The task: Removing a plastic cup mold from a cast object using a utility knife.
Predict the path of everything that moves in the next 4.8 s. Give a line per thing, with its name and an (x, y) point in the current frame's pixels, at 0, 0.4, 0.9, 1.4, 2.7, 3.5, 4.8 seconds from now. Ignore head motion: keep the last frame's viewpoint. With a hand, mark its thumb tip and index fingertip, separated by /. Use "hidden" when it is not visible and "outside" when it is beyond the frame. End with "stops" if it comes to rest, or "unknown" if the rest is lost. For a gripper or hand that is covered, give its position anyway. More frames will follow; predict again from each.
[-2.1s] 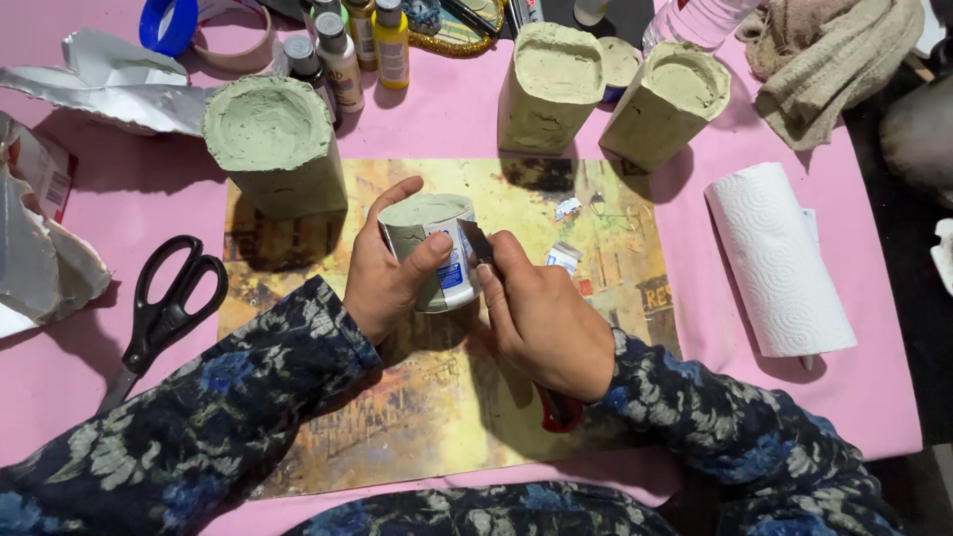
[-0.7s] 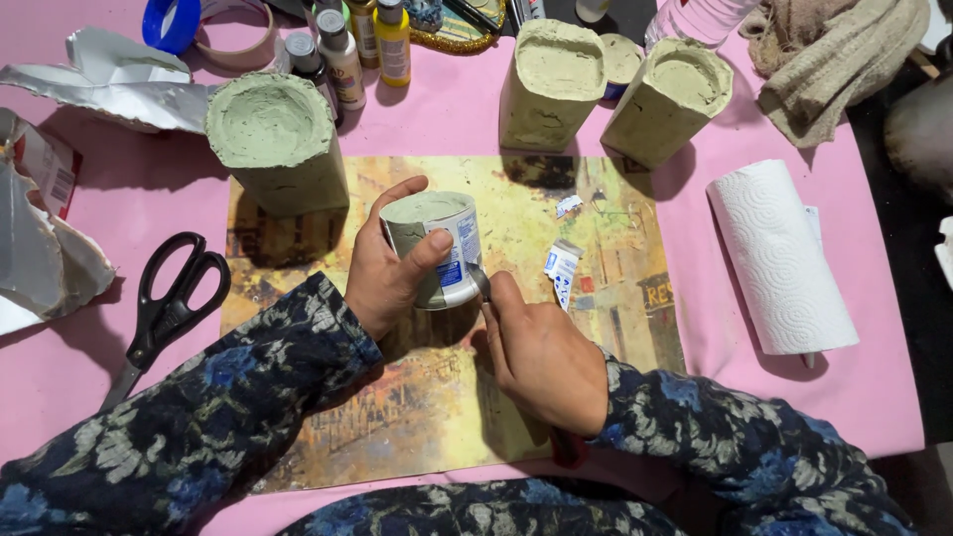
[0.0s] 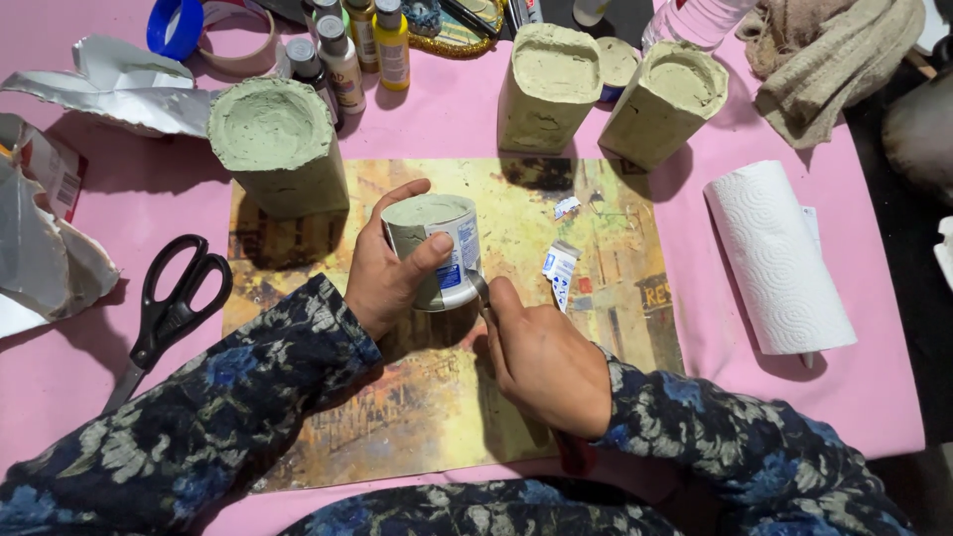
red and black utility knife: (526, 368) (527, 377) (547, 370) (532, 364) (540, 382) (519, 380) (516, 369)
left hand: (446, 242)/(426, 185) (434, 233)/(423, 187) (436, 233)/(423, 186) (435, 233)/(424, 187) (440, 235)/(426, 186) (433, 230)/(422, 185) (405, 199)/(437, 193)
right hand: (481, 331)/(499, 309) (486, 334)/(502, 314) (507, 326)/(515, 312) (485, 310)/(496, 301) (488, 324)/(498, 310) (476, 330)/(488, 312) (481, 324)/(490, 301)

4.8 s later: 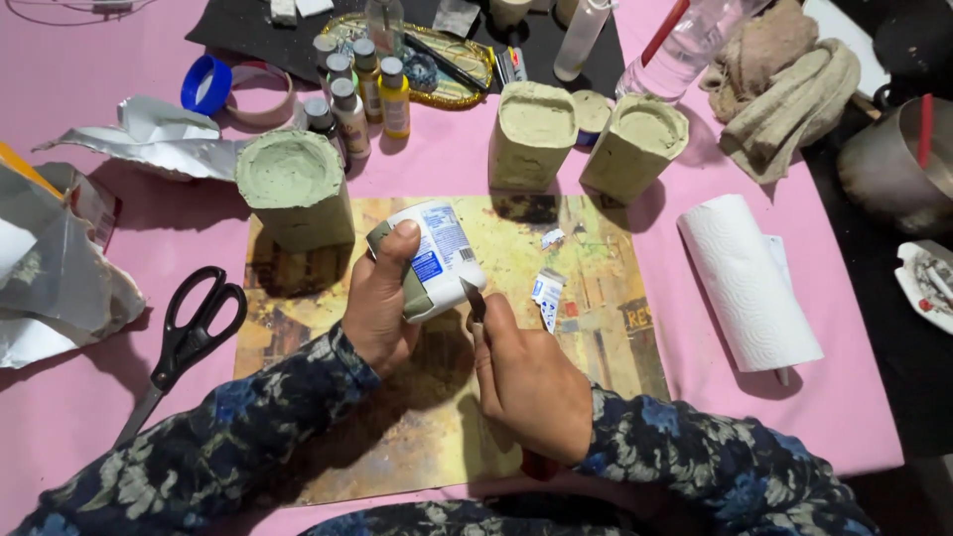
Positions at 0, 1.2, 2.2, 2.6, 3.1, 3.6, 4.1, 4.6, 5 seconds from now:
red and black utility knife: (506, 380) (498, 376) (509, 376) (520, 388) (523, 400) (529, 403) (546, 410) (551, 413) (574, 429)
left hand: (405, 228)/(434, 224) (405, 225)/(444, 227) (412, 234)/(444, 240) (416, 245)/(419, 211) (407, 249)/(413, 207) (420, 261)/(415, 206) (437, 270)/(423, 211) (442, 277)/(422, 212) (425, 262)/(406, 193)
right hand: (474, 339)/(482, 318) (468, 342)/(476, 307) (476, 331)/(482, 301) (485, 349)/(489, 336) (487, 358)/(487, 341) (489, 361)/(496, 346) (501, 368)/(511, 344) (508, 374)/(516, 348) (524, 418)/(528, 401)

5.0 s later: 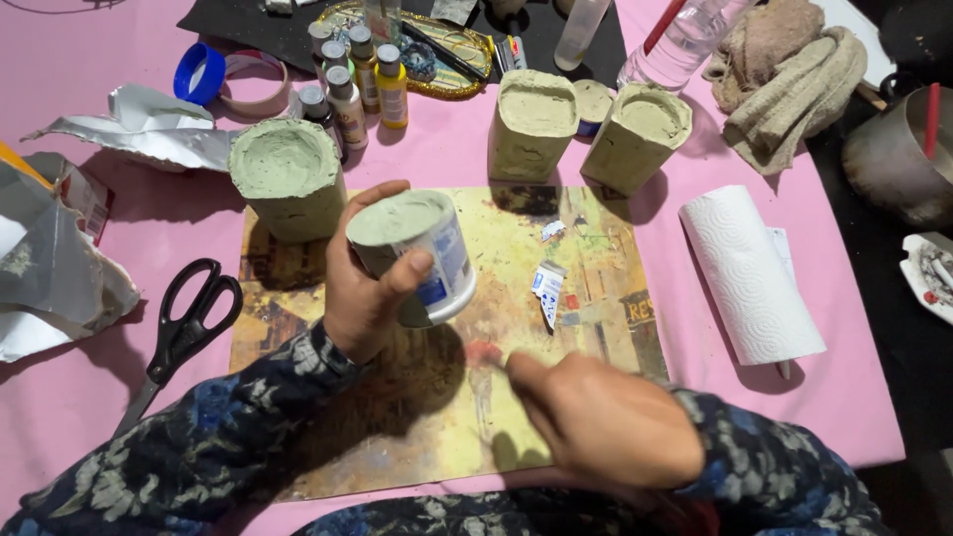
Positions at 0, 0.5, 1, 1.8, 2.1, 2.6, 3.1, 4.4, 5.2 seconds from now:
round green cast in white plastic cup mold: (412, 255) (420, 268) (422, 266) (416, 263) (420, 270) (415, 266) (391, 232) (435, 270) (445, 275)
red and black utility knife: (573, 427) (546, 405) (547, 408) (523, 398) (501, 381) (493, 381) (515, 381) (569, 311) (578, 311)
left hand: (423, 258)/(403, 187) (432, 272)/(416, 199) (434, 270)/(418, 198) (412, 239)/(411, 204) (401, 234)/(424, 234) (398, 231)/(422, 224) (349, 199)/(384, 186) (483, 317)/(418, 221) (490, 315)/(423, 228)
right hand: (523, 417)/(527, 400) (498, 358)/(507, 345) (495, 364)/(506, 348) (477, 353)/(483, 336) (463, 341)/(466, 320) (465, 337)/(468, 313) (497, 351)/(498, 330) (490, 279)/(495, 250) (518, 247)/(517, 265)

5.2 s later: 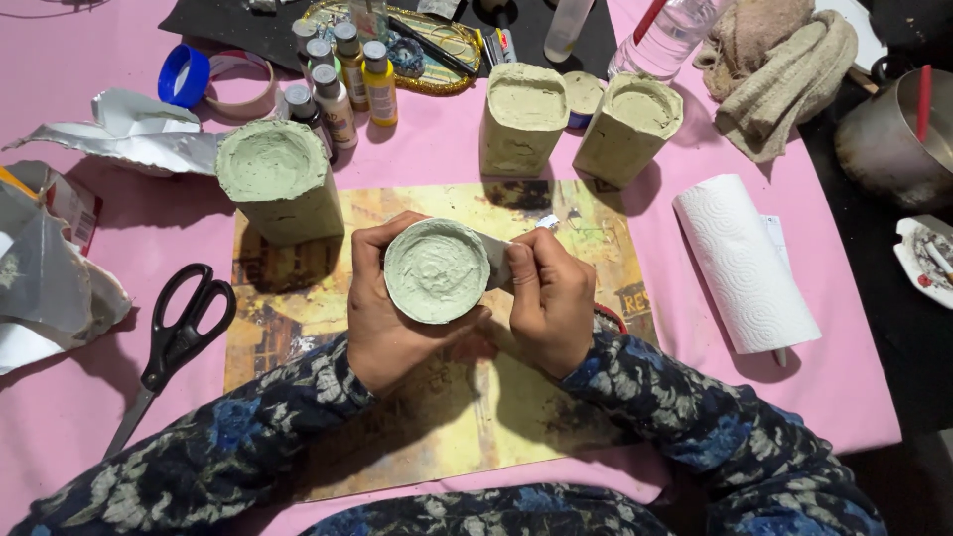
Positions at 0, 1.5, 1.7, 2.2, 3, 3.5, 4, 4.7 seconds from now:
red and black utility knife: (573, 305) (516, 288) (516, 283) (502, 308) (531, 328) (512, 354) stops
left hand: (484, 312)/(414, 226) (457, 332)/(441, 202) (452, 353)/(423, 208) (438, 339)/(417, 325) (406, 318)/(415, 296) (412, 322)/(419, 302) stops
right hand: (511, 242)/(511, 261) (489, 321)/(511, 296) (487, 308)/(512, 292) (465, 339)/(488, 300) (513, 321)/(510, 303) (492, 356)/(490, 333) (488, 356)/(494, 340) (484, 358)/(495, 345)

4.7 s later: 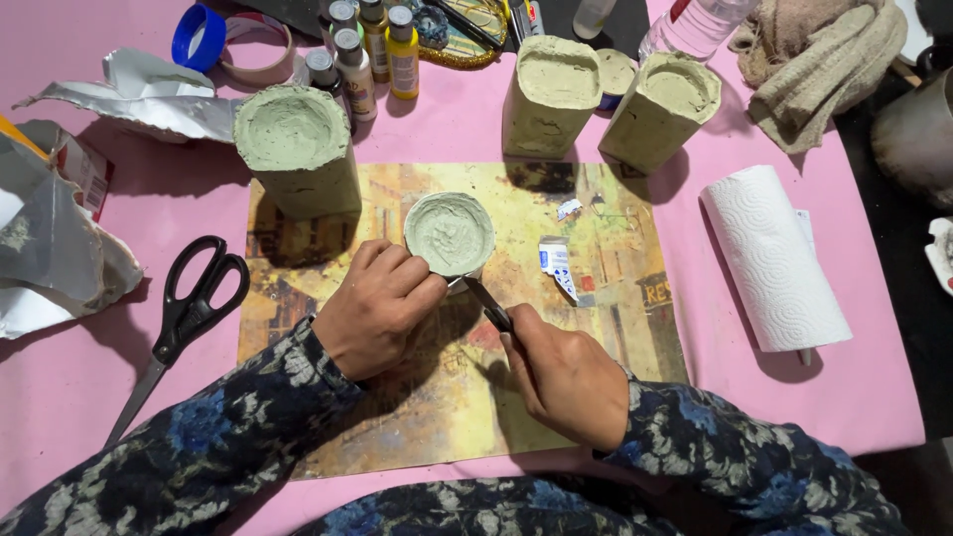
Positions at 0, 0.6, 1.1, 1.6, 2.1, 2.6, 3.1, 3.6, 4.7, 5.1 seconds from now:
round green cast in white plastic cup mold: (448, 240) (448, 239) (448, 239) (449, 240) (449, 240) (450, 244) (458, 254) (474, 234) (496, 273) (502, 257)
red and black utility knife: (524, 345) (522, 346) (521, 348) (519, 344) (580, 328) (581, 263) (586, 259) stops
left hand: (432, 305)/(438, 287) (430, 303)/(439, 287) (428, 305)/(437, 287) (429, 301)/(433, 283) (423, 304)/(440, 285) (448, 307)/(447, 290) (449, 326)/(446, 317) (451, 364)/(443, 352) (489, 342)/(496, 368) (494, 357)/(488, 383)
right hand: (503, 346)/(515, 333) (502, 348)/(512, 333) (509, 351)/(517, 336) (504, 349)/(515, 330) (557, 321)/(558, 309) (544, 256)/(559, 224) (474, 302)/(439, 209) (487, 277)/(473, 185) (480, 339)/(479, 219) (540, 232)/(476, 237)

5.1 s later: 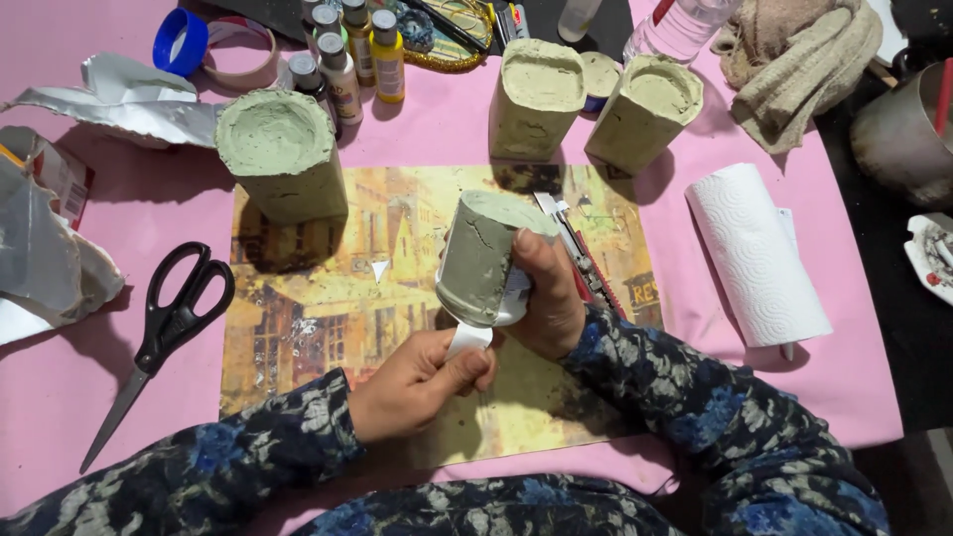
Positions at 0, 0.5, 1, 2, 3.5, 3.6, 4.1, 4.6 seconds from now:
round green cast in white plastic cup mold: (490, 259) (491, 260) (501, 279) (437, 271) (423, 275) (431, 279) (422, 263) (423, 262)
left hand: (483, 358)/(478, 385) (483, 360)/(484, 361) (496, 412)/(489, 385) (466, 325)/(427, 222) (454, 330)/(426, 235) (455, 325)/(427, 236) (451, 315)/(407, 207) (447, 317)/(420, 218)
right hand: (526, 234)/(463, 239) (515, 225)/(472, 237) (512, 350)/(476, 227) (443, 333)/(457, 223) (440, 354)/(455, 228) (446, 331)/(451, 227) (470, 282)/(489, 210) (472, 282)/(459, 234)

